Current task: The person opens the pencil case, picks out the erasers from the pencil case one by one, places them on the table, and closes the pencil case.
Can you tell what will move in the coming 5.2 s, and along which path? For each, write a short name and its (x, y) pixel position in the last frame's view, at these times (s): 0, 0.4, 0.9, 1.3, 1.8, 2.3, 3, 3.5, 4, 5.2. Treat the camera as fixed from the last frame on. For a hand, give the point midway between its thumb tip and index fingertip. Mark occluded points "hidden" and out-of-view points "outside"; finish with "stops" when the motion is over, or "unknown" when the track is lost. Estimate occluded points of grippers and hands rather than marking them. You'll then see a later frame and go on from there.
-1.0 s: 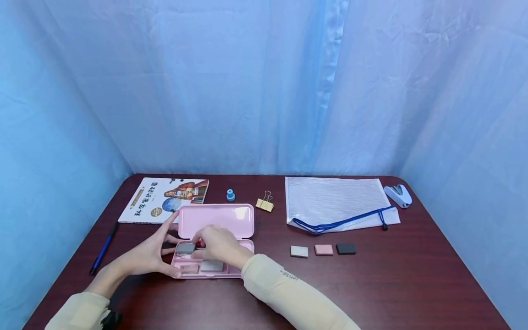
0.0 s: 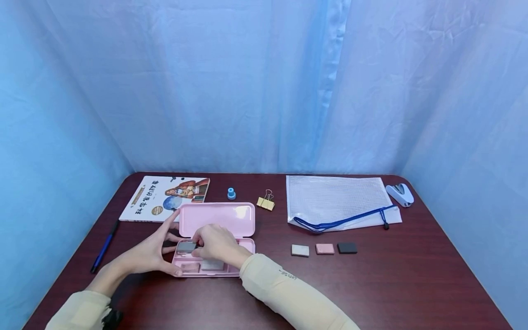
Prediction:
gray eraser: (186, 247) (186, 248) (201, 249) (239, 243) (283, 258) (302, 265) (304, 266) (305, 266) (305, 266) hidden
right hand: (199, 248) (199, 247) (213, 248) (249, 243) (293, 258) (310, 264) (315, 266) (315, 266) (315, 261) (232, 255)

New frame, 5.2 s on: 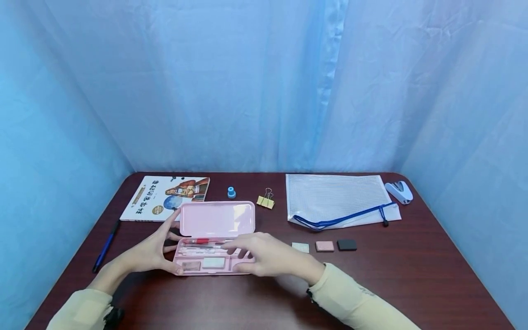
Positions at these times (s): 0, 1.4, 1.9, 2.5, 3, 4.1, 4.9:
white eraser: (213, 262) (211, 264) (211, 265) (211, 265) (210, 266) (209, 267) (236, 251)
right hand: (233, 253) (220, 260) (223, 262) (224, 262) (222, 263) (222, 266) (246, 243)

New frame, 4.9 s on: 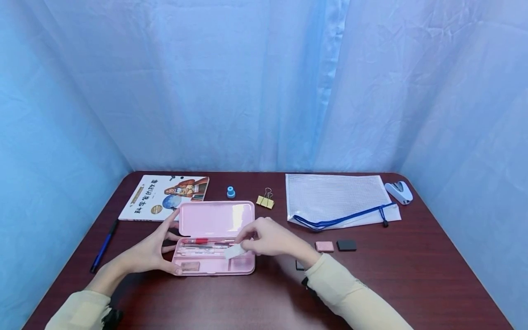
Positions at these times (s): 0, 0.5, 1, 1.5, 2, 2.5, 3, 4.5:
white eraser: (235, 251) (281, 239) (320, 255) (331, 263) stops
right hand: (245, 243) (291, 234) (328, 249) (338, 256) (338, 256) (336, 256) (336, 256) (280, 223)

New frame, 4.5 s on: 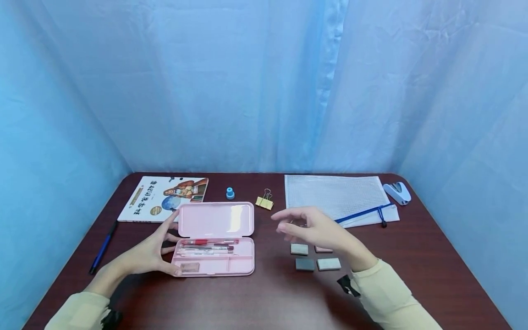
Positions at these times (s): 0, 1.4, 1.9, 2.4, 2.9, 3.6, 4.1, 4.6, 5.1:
pale pink eraser: (190, 268) (190, 268) (190, 268) (188, 267) (187, 266) (189, 268) (193, 265) (214, 255) (262, 244)
right hand: (279, 224) (207, 259) (203, 262) (196, 263) (194, 269) (195, 265) (200, 262) (221, 250) (269, 237)

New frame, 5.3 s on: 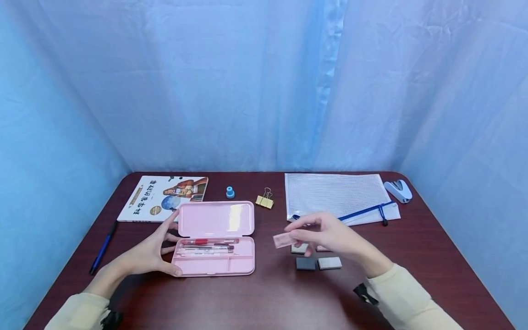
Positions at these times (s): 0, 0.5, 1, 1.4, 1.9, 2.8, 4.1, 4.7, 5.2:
pale pink eraser: (285, 239) (332, 241) (353, 255) (355, 260) stops
left hand: (187, 235) (187, 235) (188, 235) (187, 235) (187, 235) (187, 234) (184, 230) (184, 225) (178, 222)
right hand: (292, 233) (338, 235) (358, 247) (359, 254) (359, 253) (339, 227) (259, 222) (258, 221) (257, 217)

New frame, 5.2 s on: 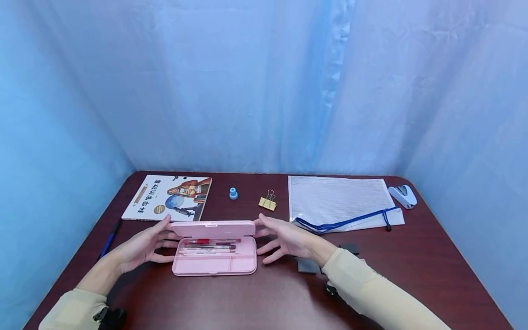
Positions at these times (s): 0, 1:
left hand: (181, 222) (190, 243)
right hand: (259, 219) (253, 244)

